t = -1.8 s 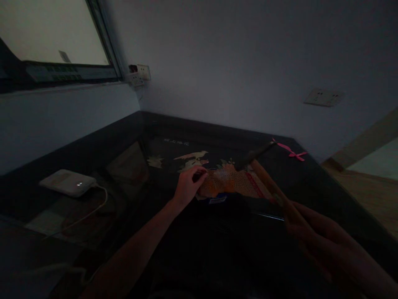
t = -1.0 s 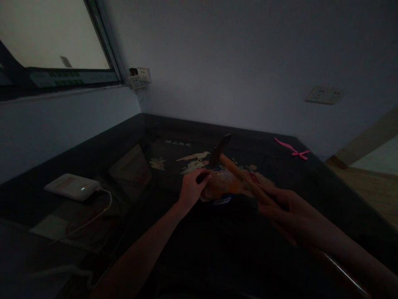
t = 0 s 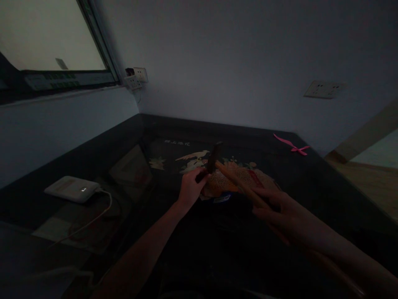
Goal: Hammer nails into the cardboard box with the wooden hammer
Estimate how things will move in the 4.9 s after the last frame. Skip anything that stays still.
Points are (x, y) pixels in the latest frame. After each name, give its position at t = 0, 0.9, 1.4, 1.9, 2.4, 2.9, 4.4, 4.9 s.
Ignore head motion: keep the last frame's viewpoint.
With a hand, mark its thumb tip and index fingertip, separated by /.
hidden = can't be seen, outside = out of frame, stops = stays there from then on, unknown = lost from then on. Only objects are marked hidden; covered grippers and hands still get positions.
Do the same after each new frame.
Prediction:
small metal nail: hidden hidden hidden hidden hidden hidden (244, 224) (215, 170)
left hand: (209, 174)/(210, 174) (209, 175)/(210, 174) (208, 174)/(209, 174) (208, 174)/(209, 174) (209, 175)/(209, 170) (209, 174)/(209, 168) (234, 218)/(241, 215) (214, 171)/(214, 170)
right hand: (252, 208)/(241, 188) (253, 211)/(241, 193) (253, 210)/(241, 192) (251, 212)/(242, 194) (250, 214)/(239, 198) (255, 213)/(245, 198) unknown

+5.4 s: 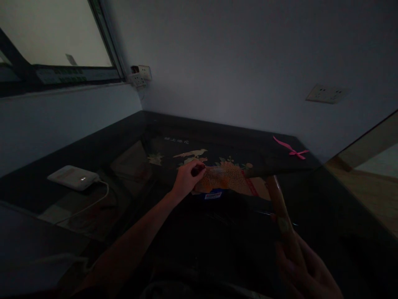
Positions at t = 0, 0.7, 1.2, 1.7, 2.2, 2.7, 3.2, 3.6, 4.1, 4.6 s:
wooden-handled hammer: (280, 209) (243, 178) (241, 179) (238, 184) (244, 180) (240, 181) (236, 189) (237, 188) (240, 185) (239, 184)
right hand: (277, 247)/(275, 223) (247, 204)/(239, 180) (246, 206)/(239, 182) (245, 209)/(237, 187) (248, 208)/(241, 184) (244, 209)/(238, 186) stops

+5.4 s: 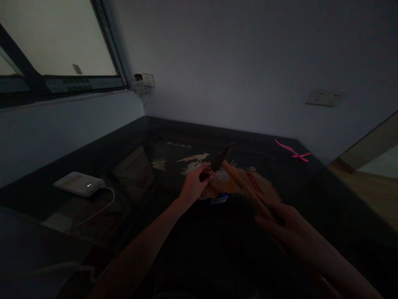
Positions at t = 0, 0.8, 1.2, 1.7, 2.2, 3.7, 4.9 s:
wooden-handled hammer: (248, 190) (247, 190) (246, 192) (247, 191) (280, 207) (304, 218) (298, 214)
left hand: (211, 177)/(212, 171) (211, 177)/(212, 172) (212, 177)/(213, 171) (211, 177)/(212, 172) (211, 177)/(213, 172) (218, 223)/(220, 221) (215, 173)/(215, 171)
right hand: (254, 214)/(246, 193) (254, 214)/(246, 192) (253, 215)/(245, 196) (253, 214)/(245, 195) (288, 243)/(273, 222) (306, 251)/(293, 234) (301, 245)/(289, 233)

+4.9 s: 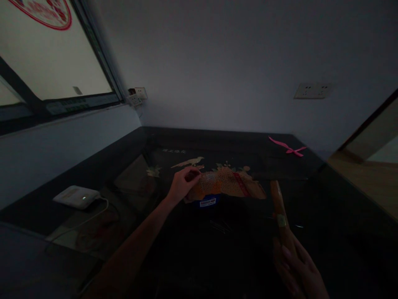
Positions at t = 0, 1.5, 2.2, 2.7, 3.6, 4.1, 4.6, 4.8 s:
wooden-handled hammer: (280, 211) (228, 194) (225, 196) (225, 195) (229, 188) (226, 190) (225, 196) (228, 198)
right hand: (279, 242)/(273, 231) (231, 216)/(227, 194) (229, 217)/(225, 195) (230, 218)/(225, 196) (231, 214)/(227, 192) (230, 215)/(226, 194) (229, 218)/(225, 197) (230, 218)/(226, 198)

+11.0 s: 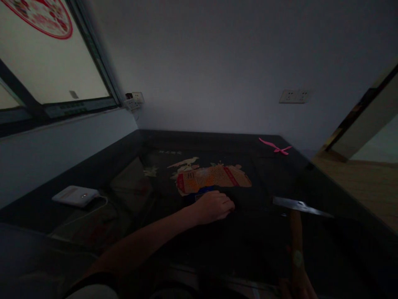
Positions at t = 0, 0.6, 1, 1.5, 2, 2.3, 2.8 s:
left hand: (229, 212)/(231, 210) (195, 171)/(195, 169) (195, 173)/(195, 171) stops

